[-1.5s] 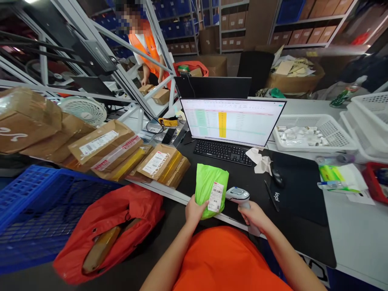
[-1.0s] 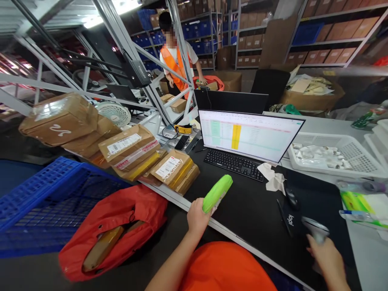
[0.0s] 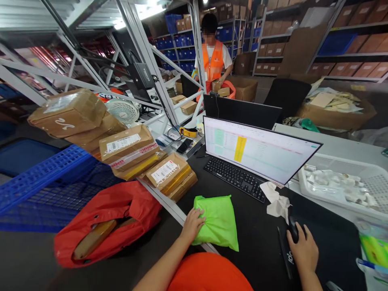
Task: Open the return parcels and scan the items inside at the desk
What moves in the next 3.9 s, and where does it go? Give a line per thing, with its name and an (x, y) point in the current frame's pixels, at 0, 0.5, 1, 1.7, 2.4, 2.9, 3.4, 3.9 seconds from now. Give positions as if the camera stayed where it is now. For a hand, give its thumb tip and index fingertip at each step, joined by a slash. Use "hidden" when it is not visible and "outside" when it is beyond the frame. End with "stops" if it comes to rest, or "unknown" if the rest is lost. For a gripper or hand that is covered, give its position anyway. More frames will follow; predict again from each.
green plastic mailer bag: (217, 221) (218, 221) (215, 223) (216, 227) (222, 235) (218, 225) (218, 223) (221, 235)
clear plastic inner bag: hidden hidden hidden hidden (215, 239) (210, 235) (216, 227) (219, 234)
stack of pale blue flat packets: hidden hidden hidden hidden (215, 239) (210, 235) (216, 227) (219, 234)
left hand: (203, 223)/(206, 221) (205, 219)/(207, 224) (207, 228)/(208, 231) (209, 252)/(201, 251) (199, 233)/(195, 237) (198, 221)/(205, 201) (205, 218)/(210, 217) (202, 220)/(207, 220)
right hand: (290, 232)/(298, 224) (291, 232)/(296, 224) (223, 237)/(217, 226) (208, 254)/(219, 251) (235, 231)/(240, 234) (224, 219)/(217, 207) (228, 214)/(220, 215) (230, 208)/(232, 205)

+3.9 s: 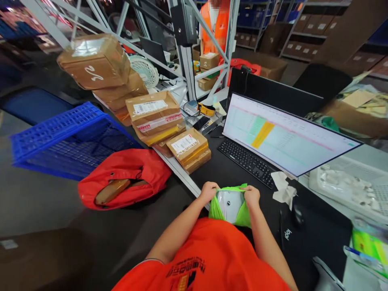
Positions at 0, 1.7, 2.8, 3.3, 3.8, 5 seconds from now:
green plastic mailer bag: (230, 205) (220, 182) (219, 206) (225, 214) stops
slim black utility knife: (281, 230) (281, 230) (281, 230) (281, 223) (270, 201) (273, 213)
clear plastic inner bag: (229, 205) (232, 198) (230, 189) (230, 193) stops
stack of pale blue flat packets: (229, 205) (233, 198) (231, 189) (232, 192) stops
left hand: (215, 191)/(220, 192) (217, 177)/(217, 180) (215, 207)/(214, 211) (223, 192)/(225, 185) (222, 190)/(224, 193) (231, 195)/(228, 189)
right hand: (242, 186)/(243, 184) (242, 189)/(240, 189) (226, 217)/(227, 218) (279, 230)/(286, 229) (269, 206)/(266, 202) (270, 215)/(269, 204)

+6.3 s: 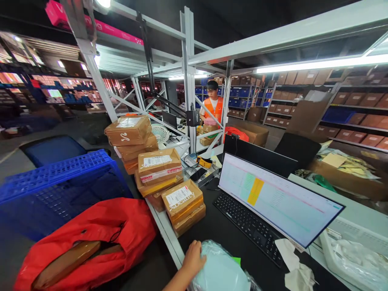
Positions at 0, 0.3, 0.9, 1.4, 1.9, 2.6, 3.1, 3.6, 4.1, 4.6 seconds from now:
gray handheld barcode scanner: outside outside outside outside outside outside outside (257, 288) outside outside
clear plastic inner bag: (221, 271) (224, 270) (216, 269) (216, 266) outside stops
stack of pale blue flat packets: (221, 271) (222, 270) (219, 272) (226, 275) (234, 279) (226, 270) (231, 272) (233, 273) (231, 277) (233, 278)
left hand: (201, 258)/(202, 253) (208, 286)/(203, 254) (205, 288)/(206, 255) (202, 282)/(208, 256) (218, 270)/(218, 274) (219, 271)/(217, 269) (222, 288)/(218, 272) outside/(223, 277) outside/(218, 275) outside/(218, 276)

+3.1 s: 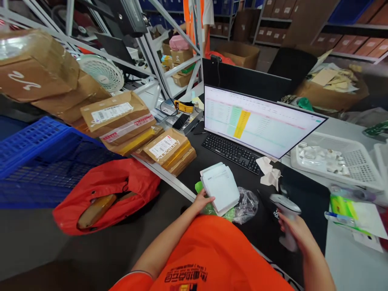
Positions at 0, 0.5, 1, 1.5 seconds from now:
gray handheld barcode scanner: (287, 216) (238, 198) (282, 220) (319, 238)
right hand: (276, 216)/(276, 218) (235, 207)/(236, 209) unknown

